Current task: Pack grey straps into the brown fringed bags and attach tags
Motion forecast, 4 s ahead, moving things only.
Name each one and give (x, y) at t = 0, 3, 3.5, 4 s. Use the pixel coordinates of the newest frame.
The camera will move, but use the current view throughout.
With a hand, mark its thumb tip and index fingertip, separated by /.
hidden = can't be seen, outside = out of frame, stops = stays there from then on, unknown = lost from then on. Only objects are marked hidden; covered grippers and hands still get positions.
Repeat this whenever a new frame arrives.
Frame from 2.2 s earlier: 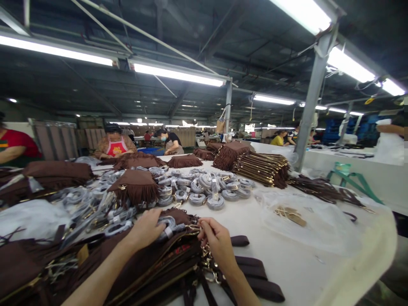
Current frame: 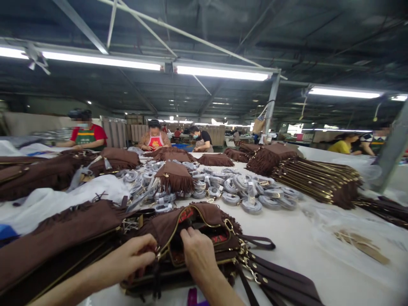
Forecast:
brown fringed bag: (184, 236) (190, 218) stops
brown paper tag with string: hidden (349, 233) (357, 236) (376, 251)
right hand: (190, 241)/(183, 240) (351, 233)/(356, 234) (370, 235)/(371, 239) (360, 212)/(364, 221)

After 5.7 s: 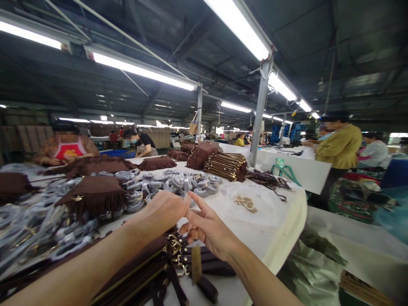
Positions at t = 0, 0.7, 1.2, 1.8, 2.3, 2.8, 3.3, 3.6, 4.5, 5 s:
brown fringed bag: (112, 253) (112, 253) (112, 253) (112, 244) (106, 246) (103, 247) (102, 246) (115, 235) stops
brown paper tag with string: (196, 263) (201, 260) (200, 262) hidden hidden hidden hidden (184, 240) hidden hidden
left hand: (181, 208)/(183, 209) (170, 229)/(170, 239) (170, 239)/(169, 242) (171, 223)/(165, 229) (169, 223)/(164, 228) (168, 226)/(165, 228) (163, 233)/(160, 234) (161, 214)/(158, 218) (166, 225)/(165, 228) (168, 226)/(166, 229)
right hand: (188, 211)/(186, 195) (186, 231)/(188, 236) (185, 228)/(186, 234) (175, 233)/(176, 240) (172, 231)/(174, 238) (166, 232)/(165, 239) (165, 234)/(166, 242) (171, 222)/(171, 226) (167, 216)/(168, 221) (168, 219)/(171, 219)

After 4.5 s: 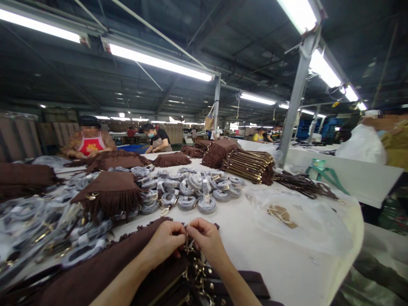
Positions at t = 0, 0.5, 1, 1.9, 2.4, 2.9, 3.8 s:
brown paper tag with string: hidden hidden hidden hidden hidden (195, 251) (200, 233)
left hand: (186, 239)/(184, 243) (189, 242)/(186, 245) (191, 240)/(185, 242) (189, 237)/(185, 240) (185, 236)/(182, 236) (180, 228)/(179, 227) (199, 253)/(206, 241)
right hand: (187, 228)/(188, 233) (188, 232)/(191, 231) (188, 233)/(190, 229) (189, 232)/(191, 225) (187, 236)/(190, 229) (200, 249)/(196, 238) (195, 241)/(193, 231)

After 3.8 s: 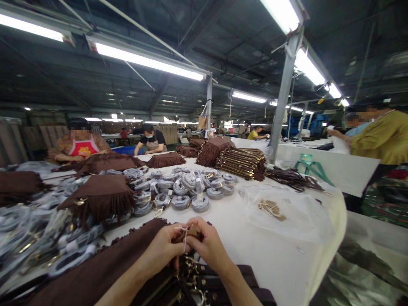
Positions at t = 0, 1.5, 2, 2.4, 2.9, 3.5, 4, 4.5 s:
brown fringed bag: (121, 259) (121, 259) (103, 283) (82, 248) (39, 268) outside stops
brown paper tag with string: (192, 232) (186, 233) (186, 234) (162, 249) (106, 282) outside stops
left hand: (190, 251)/(197, 239) (140, 293)/(150, 270) outside/(141, 253) (74, 231)/(99, 220) unknown
right hand: (187, 240)/(184, 231) (191, 244)/(186, 249) (194, 242)/(189, 247) (196, 238)/(192, 239) (194, 242)/(192, 247) (196, 241)/(193, 247) (193, 252)/(187, 252) (191, 251)/(192, 250)

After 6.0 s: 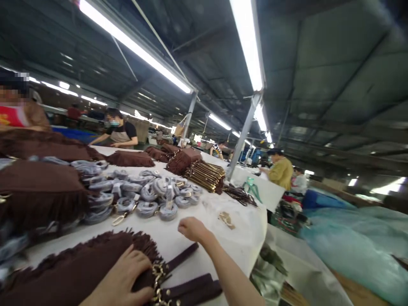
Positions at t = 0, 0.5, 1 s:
left hand: (153, 289)/(155, 278) (152, 273)/(153, 266) unknown

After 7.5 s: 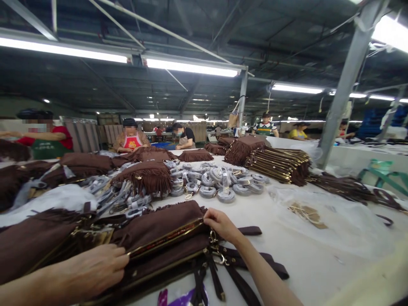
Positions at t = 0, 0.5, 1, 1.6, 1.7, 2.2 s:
left hand: (122, 269)/(119, 281) (161, 245)/(168, 253) (168, 238)/(166, 245) (164, 207)/(163, 212) (162, 207)/(163, 211) (182, 227)/(190, 231)
right hand: (206, 221)/(207, 223) (207, 224)/(205, 229) (192, 244)/(189, 254) (196, 253)/(190, 260) (195, 247)/(191, 253) (197, 219)/(199, 223)

